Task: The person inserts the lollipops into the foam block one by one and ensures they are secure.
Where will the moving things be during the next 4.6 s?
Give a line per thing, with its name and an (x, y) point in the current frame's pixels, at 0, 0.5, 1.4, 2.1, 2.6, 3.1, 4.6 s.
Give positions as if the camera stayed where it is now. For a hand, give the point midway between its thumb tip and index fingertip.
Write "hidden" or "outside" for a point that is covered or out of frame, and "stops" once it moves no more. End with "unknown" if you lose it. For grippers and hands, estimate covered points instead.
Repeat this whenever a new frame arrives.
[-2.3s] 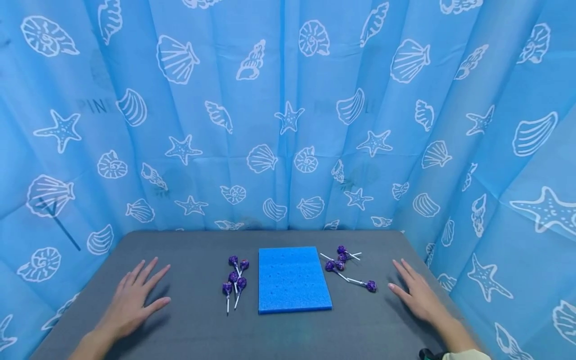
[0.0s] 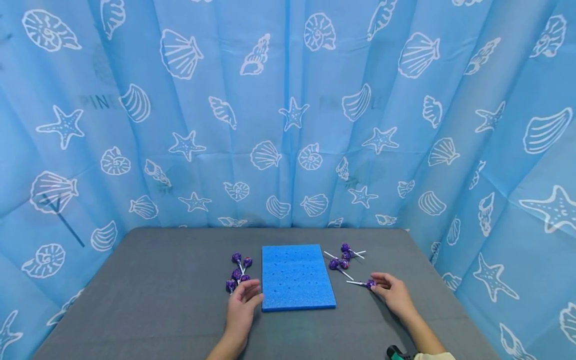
purple lollipop: (369, 284) (369, 280) (358, 257) (334, 248) (327, 250) (324, 250) (314, 248)
right hand: (378, 282) (377, 279) (365, 255) (341, 246) (335, 249) (331, 249) (317, 242)

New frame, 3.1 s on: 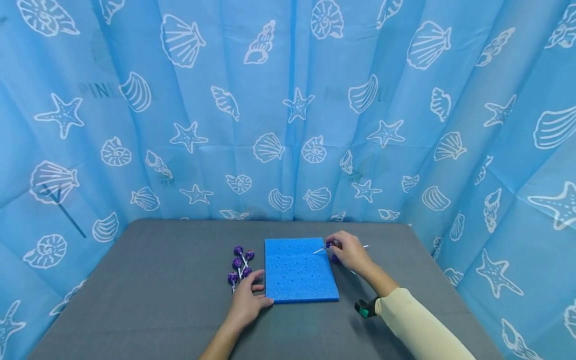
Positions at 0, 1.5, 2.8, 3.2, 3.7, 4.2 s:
right hand: (334, 244) (319, 237) (320, 240) (327, 237) (339, 237) (341, 244)

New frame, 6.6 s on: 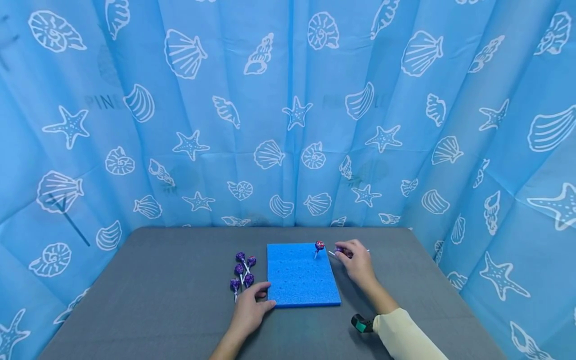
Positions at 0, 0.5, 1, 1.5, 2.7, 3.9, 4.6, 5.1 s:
purple lollipop: (339, 250) (335, 249) (329, 248) (325, 250) (323, 252) stops
right hand: (342, 249) (340, 248) (335, 248) (332, 249) (329, 250) (328, 255) (342, 251) (346, 253)

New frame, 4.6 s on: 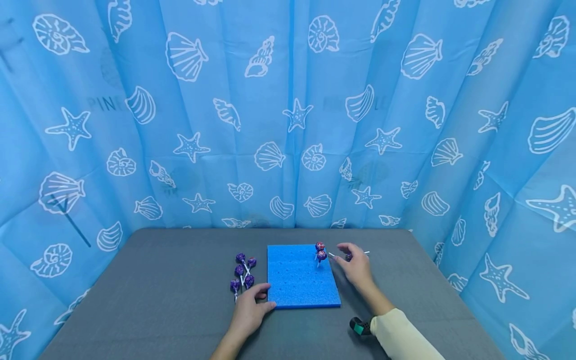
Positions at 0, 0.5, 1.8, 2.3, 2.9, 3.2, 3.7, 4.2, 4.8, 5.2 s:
purple lollipop: (347, 259) (349, 258) (348, 263) (349, 266) (351, 265) (350, 257) (346, 246) (337, 234) (324, 228) (317, 230)
right hand: (342, 252) (347, 254) (353, 264) (354, 267) (356, 267) (358, 262) (351, 247) (341, 234) (327, 226) (319, 231)

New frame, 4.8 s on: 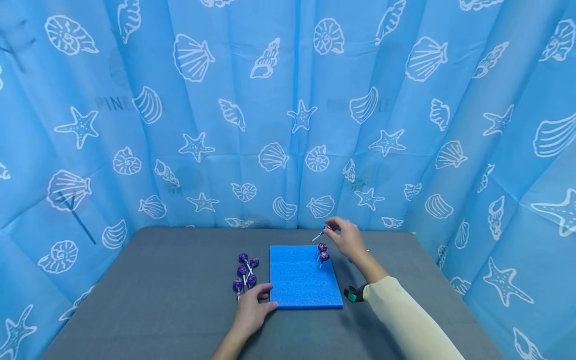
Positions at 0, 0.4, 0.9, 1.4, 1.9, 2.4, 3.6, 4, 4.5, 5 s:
purple lollipop: (328, 229) (320, 231) (316, 239) (314, 240) (313, 241) stops
right hand: (330, 227) (322, 232) (319, 237) (316, 240) (315, 243) (315, 241) (316, 240) (320, 236) (331, 233) (343, 237)

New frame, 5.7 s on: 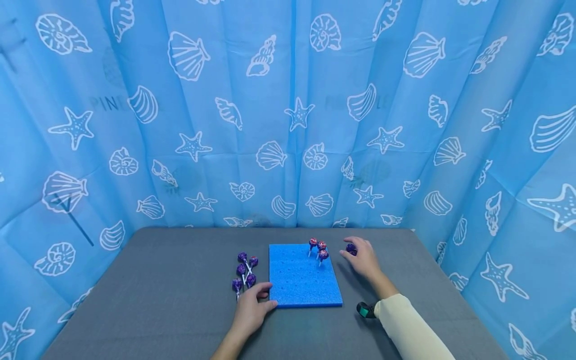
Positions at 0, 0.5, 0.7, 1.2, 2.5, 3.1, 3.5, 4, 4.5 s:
purple lollipop: (354, 252) (355, 254) (355, 254) (354, 254) (352, 257) (354, 260) (356, 260) (362, 261) (362, 262)
right hand: (349, 246) (354, 252) (355, 252) (356, 253) (357, 257) (358, 260) (361, 259) (366, 260) (367, 261)

